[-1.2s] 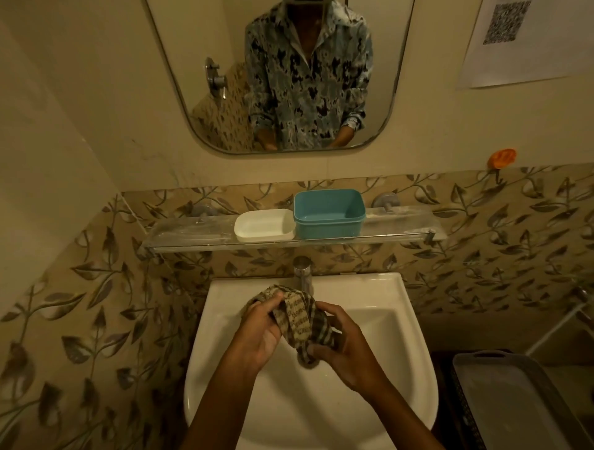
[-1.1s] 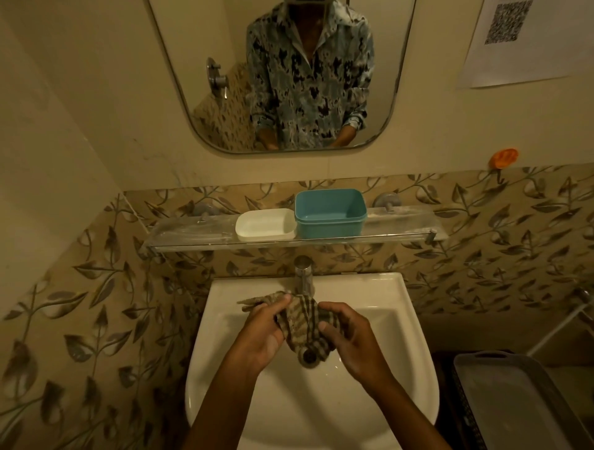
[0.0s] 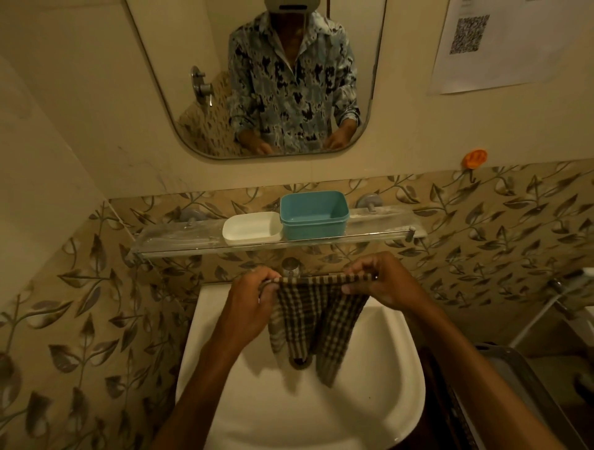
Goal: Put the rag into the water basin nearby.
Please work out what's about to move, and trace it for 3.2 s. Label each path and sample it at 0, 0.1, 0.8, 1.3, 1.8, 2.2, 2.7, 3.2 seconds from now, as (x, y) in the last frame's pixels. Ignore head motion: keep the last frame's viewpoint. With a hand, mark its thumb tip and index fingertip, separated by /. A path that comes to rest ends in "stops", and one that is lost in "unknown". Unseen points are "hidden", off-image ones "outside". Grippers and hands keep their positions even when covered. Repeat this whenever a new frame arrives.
checkered rag: (314, 320) (320, 312) (321, 314) (441, 330) (545, 368) (531, 357) (521, 364) (499, 408)
left hand: (273, 282)/(282, 285) (271, 272)/(277, 278) (283, 271)/(288, 286) (410, 308)/(405, 315) (520, 349)/(515, 350) (510, 349)/(508, 353) unknown
right hand: (344, 289)/(343, 281) (344, 275)/(344, 275) (358, 262)/(348, 257) (479, 299)/(471, 292) (582, 346)/(577, 344) (554, 346)/(549, 347) (558, 377)/(552, 376) outside

